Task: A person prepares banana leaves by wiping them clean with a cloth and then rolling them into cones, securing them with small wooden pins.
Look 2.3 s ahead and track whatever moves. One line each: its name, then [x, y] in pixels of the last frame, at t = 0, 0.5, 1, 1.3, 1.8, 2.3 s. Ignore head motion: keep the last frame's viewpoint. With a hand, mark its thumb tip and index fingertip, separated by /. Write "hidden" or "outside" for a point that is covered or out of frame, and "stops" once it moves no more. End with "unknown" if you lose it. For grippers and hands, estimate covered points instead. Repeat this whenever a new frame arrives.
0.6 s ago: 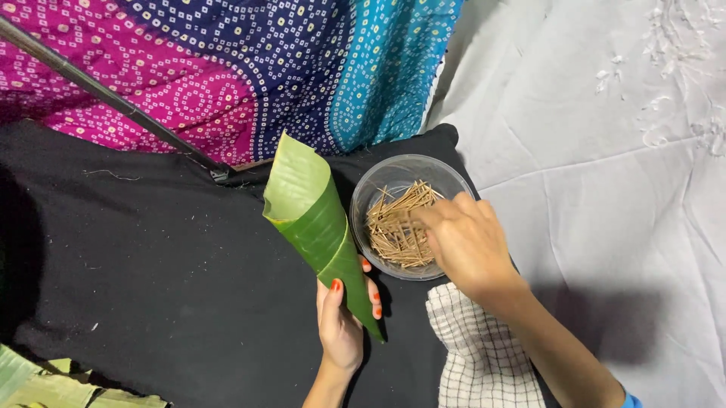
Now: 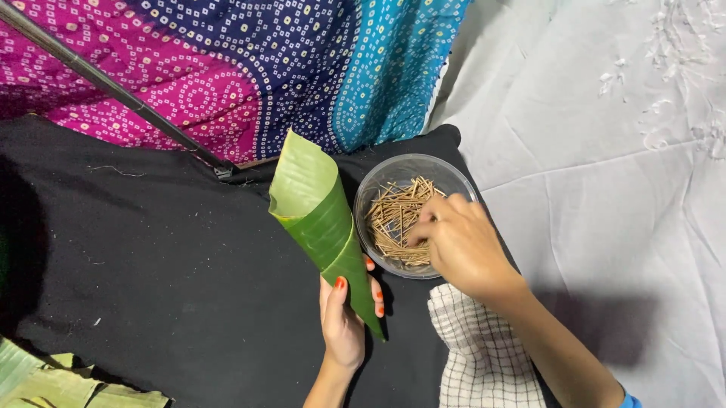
right hand: [438, 238]/[414, 247] [415, 234]/[409, 226] [411, 236]/[413, 234] [412, 237]/[411, 233] [413, 231]/[408, 220] [419, 238]/[393, 232]

